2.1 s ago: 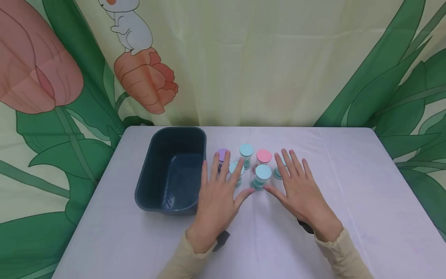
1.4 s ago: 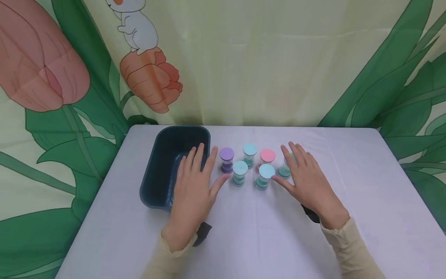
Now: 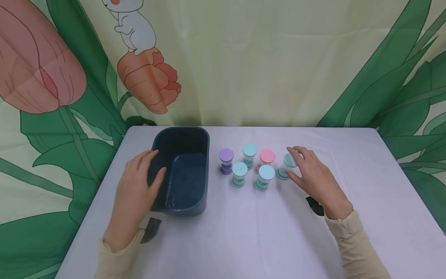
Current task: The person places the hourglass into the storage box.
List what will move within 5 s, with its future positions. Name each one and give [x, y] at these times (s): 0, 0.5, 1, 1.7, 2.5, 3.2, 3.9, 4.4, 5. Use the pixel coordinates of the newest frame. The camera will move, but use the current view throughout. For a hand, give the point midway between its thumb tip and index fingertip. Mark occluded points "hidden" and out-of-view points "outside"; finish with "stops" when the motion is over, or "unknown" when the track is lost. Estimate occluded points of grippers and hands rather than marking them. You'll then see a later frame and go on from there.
teal hourglass: [287, 167] [287, 167] [287, 167] [287, 166] [288, 148] [279, 134] [254, 131] [237, 130] [217, 131]
left hand: [162, 161] [154, 164] [148, 163] stops
right hand: [291, 162] [291, 163] [291, 163] [291, 162] [296, 144] [286, 130] [260, 125] [242, 124] [219, 125]

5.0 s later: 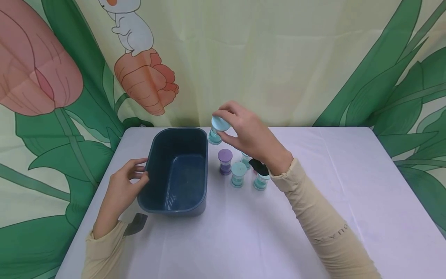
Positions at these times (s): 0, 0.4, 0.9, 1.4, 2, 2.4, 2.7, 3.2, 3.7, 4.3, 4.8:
teal hourglass: [217, 130] [204, 132] [193, 136] [187, 139] [180, 142] [179, 146] [179, 148] [176, 149] [179, 153] [177, 156] [176, 157]
right hand: [218, 125] [204, 127] [191, 130] [183, 133] [174, 135] [172, 139] [172, 141] [168, 141] [171, 146] [169, 150] [167, 152]

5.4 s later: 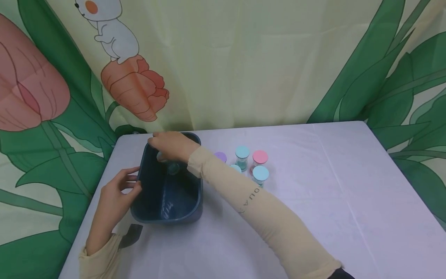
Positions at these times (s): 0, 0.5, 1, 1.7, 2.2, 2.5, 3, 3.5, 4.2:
right hand: [156, 154] [159, 150] [168, 148] [189, 147] [201, 150] [207, 154] [212, 156] [214, 159] [216, 162]

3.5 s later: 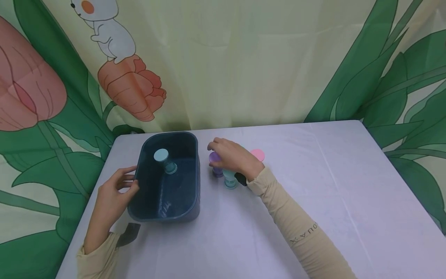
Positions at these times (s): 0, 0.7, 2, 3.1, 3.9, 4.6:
purple hourglass: [217, 165] [217, 166] [217, 154] [210, 142] [199, 139] [190, 139]
right hand: [211, 158] [213, 161] [214, 149] [208, 138] [196, 134] [187, 135]

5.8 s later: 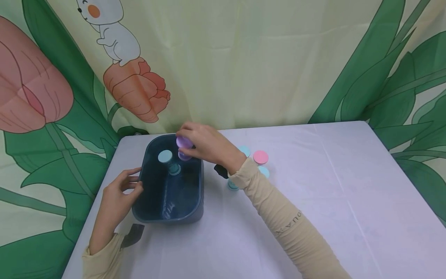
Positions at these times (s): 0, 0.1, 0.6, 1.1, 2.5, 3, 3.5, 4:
purple hourglass: [185, 148] [184, 149] [185, 151] [186, 153] [187, 158] stops
right hand: [180, 144] [180, 145] [180, 147] [181, 150] [181, 154] [182, 156] [181, 154] [187, 152]

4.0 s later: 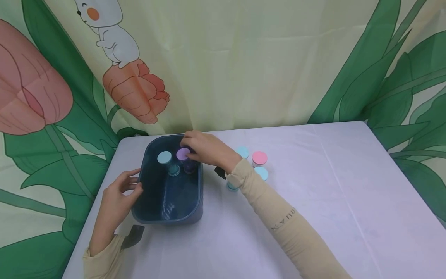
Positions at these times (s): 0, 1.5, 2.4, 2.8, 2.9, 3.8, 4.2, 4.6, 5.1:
teal hourglass: [232, 183] [232, 183] [232, 183] [232, 183] [233, 179] [228, 170] [224, 164] [218, 158] [210, 154]
right hand: [186, 153] [210, 161] [224, 172] [228, 174] [229, 175] [226, 166] [222, 160] [218, 154] [210, 149]

